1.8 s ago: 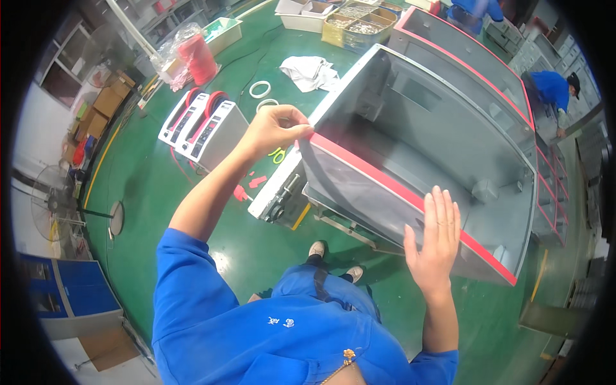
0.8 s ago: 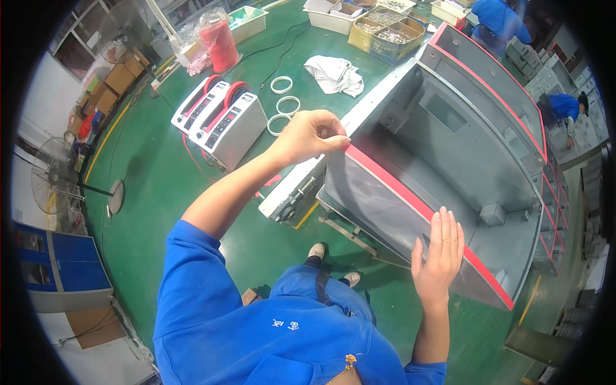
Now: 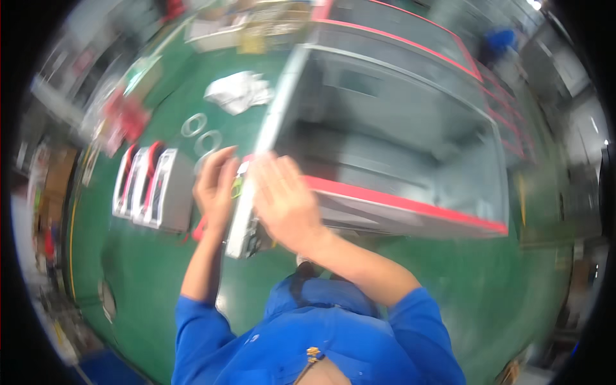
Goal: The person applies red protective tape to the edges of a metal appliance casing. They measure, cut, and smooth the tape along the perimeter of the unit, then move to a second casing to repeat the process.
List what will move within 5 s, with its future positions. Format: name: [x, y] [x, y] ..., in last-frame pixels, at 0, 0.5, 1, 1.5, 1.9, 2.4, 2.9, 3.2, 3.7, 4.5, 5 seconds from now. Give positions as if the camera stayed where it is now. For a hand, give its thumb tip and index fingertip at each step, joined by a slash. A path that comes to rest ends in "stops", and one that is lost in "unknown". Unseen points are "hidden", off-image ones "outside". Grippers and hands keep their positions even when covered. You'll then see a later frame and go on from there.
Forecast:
gray metal appliance casing: [380, 144] [405, 161] [397, 165] [411, 173] [409, 194] [422, 218] [425, 198] [375, 182] [371, 166] stops
long red tape strip: hidden hidden hidden hidden hidden hidden hidden hidden [138, 247] [185, 255] [228, 291]
left hand: [232, 164]/[229, 150] [277, 125]/[279, 121] [352, 213]/[347, 210] [325, 197]/[349, 158] [345, 258]/[335, 226] [355, 174]/[418, 157] [381, 231]/[386, 213] [362, 260]/[368, 233] [187, 237]/[188, 235] [201, 264]/[205, 263] [225, 297]/[227, 288]
right hand: [259, 199]/[258, 167] [504, 240]/[511, 233] [518, 180]/[518, 169] [392, 296]/[406, 275] [340, 272]/[329, 260] [386, 323]/[379, 312] [425, 243]/[415, 240] [401, 206]/[393, 206] [434, 253]/[425, 250] [237, 255]/[236, 254] [288, 278]/[311, 256]

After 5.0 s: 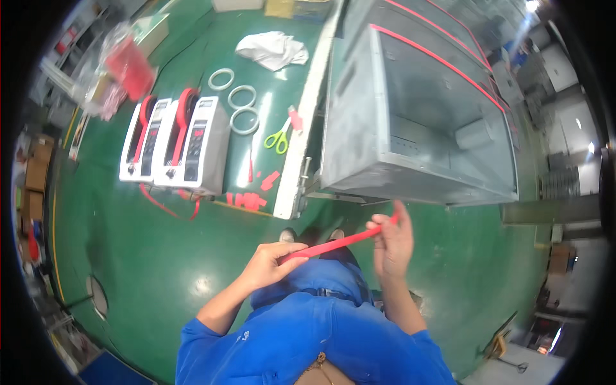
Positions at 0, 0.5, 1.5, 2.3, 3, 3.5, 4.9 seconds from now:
long red tape strip: [337, 244] [457, 224] [495, 198] [453, 188] [447, 179] [488, 190] [487, 180]
left hand: [303, 260]/[305, 249] [315, 218]/[314, 211] [412, 192]/[410, 198] [411, 224]/[408, 225] [404, 228]/[403, 222] [364, 197]/[378, 185] [346, 136]/[333, 137]
right hand: [388, 222]/[397, 202] [506, 223]/[508, 213] [531, 190]/[530, 181] [409, 264]/[411, 258] [410, 249]/[413, 245] [521, 204]/[522, 198] [518, 193]/[516, 194]

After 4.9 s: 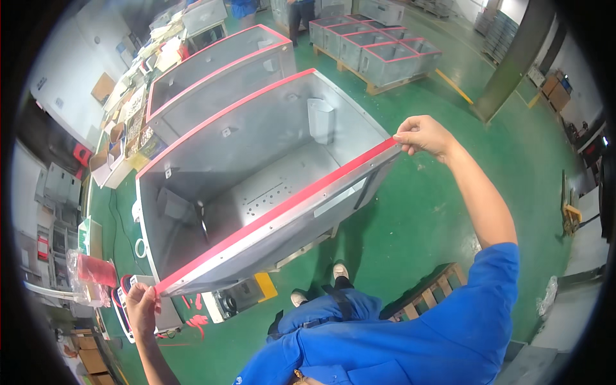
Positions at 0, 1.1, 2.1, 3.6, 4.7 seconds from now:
long red tape strip: [279, 209] [293, 210] [290, 214] [271, 227] [261, 232]
right hand: [397, 135]/[399, 137] [395, 145]/[396, 144] [397, 144]/[398, 144] [398, 141]/[399, 142] [409, 140]/[410, 133]

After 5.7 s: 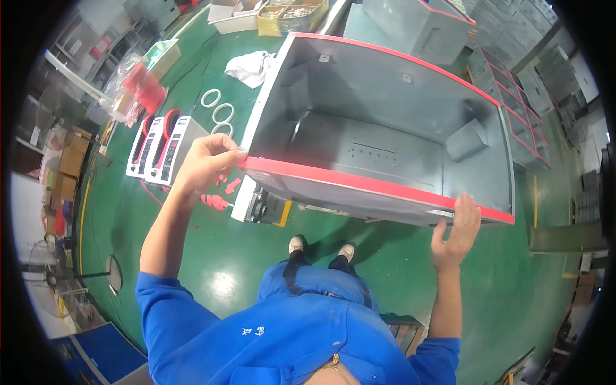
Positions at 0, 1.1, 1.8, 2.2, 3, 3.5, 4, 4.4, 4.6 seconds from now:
gray metal appliance casing: [380, 135] [380, 135] [380, 135] [380, 135] [380, 135] [388, 150] [383, 131] [394, 128] [393, 144]
long red tape strip: [380, 188] [367, 181] [368, 182] [367, 180] [387, 190] [420, 199] [451, 174] [466, 167] [462, 174]
left hand: [242, 156]/[234, 157] [251, 153]/[242, 156] [254, 153]/[245, 156] [256, 154]/[244, 149] [239, 131]/[249, 115] [271, 128]/[269, 121] [400, 185]/[406, 167] [355, 228]/[366, 209] [252, 222]/[255, 212]
right hand: [448, 220]/[460, 199] [399, 206]/[402, 182] [401, 207]/[403, 182] [388, 205]/[391, 178] [396, 212]/[403, 190] [512, 217]/[521, 202] [505, 120]/[508, 114] [408, 235]/[422, 206] [365, 258]/[382, 236]

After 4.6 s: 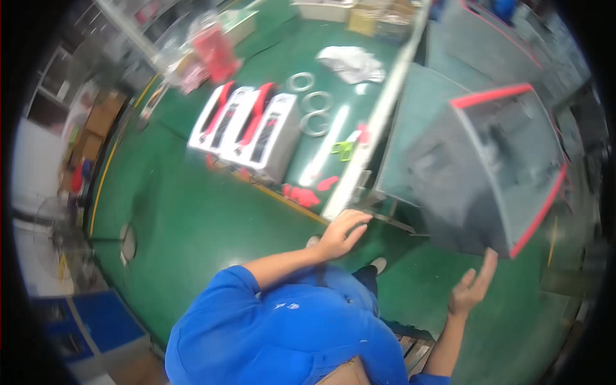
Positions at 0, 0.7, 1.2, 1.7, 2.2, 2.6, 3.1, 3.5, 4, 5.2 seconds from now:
gray metal appliance casing: [486, 173] [483, 167] [490, 158] stops
long red tape strip: [544, 212] [544, 197] [542, 207] stops
short red tape strip: hidden [245, 178] [273, 220] [413, 253] [490, 210] [498, 179] [489, 181] [484, 184] stops
left hand: [362, 229]/[367, 218] [246, 186]/[244, 187] [271, 231]/[269, 231] [388, 251]/[396, 244] [424, 149]/[426, 146] [444, 103]/[443, 101] [446, 94]/[441, 93] stops
right hand: [476, 271]/[490, 253] [511, 238]/[522, 228] [427, 249]/[451, 232] [441, 265]/[446, 263] [527, 253]/[525, 253] [526, 244]/[527, 240] [514, 248]/[512, 251] [508, 251]/[506, 255] [507, 253]/[503, 255] [506, 254]/[508, 251]

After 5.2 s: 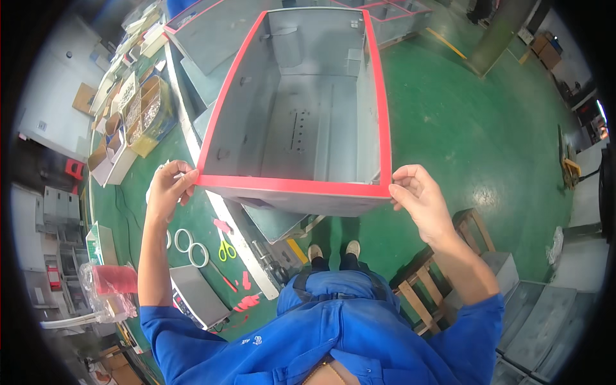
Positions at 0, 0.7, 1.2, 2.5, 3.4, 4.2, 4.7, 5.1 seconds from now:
short red tape strip: [294, 186] [283, 181] [283, 180] [281, 185] [289, 197] [289, 189] [281, 188] [283, 186]
left hand: [197, 172]/[193, 178] [204, 170]/[203, 168] [205, 170]/[204, 169] [201, 170]/[206, 162] [186, 186]/[192, 178] [190, 180]/[186, 176] [349, 203]/[320, 170] [379, 212]/[360, 184]
right hand: [391, 187]/[393, 177] [401, 180]/[404, 172] [404, 180]/[406, 171] [405, 181]/[402, 170] [409, 136]/[403, 137] [386, 124]/[377, 115] [376, 128]/[369, 121] [378, 133]/[370, 126]

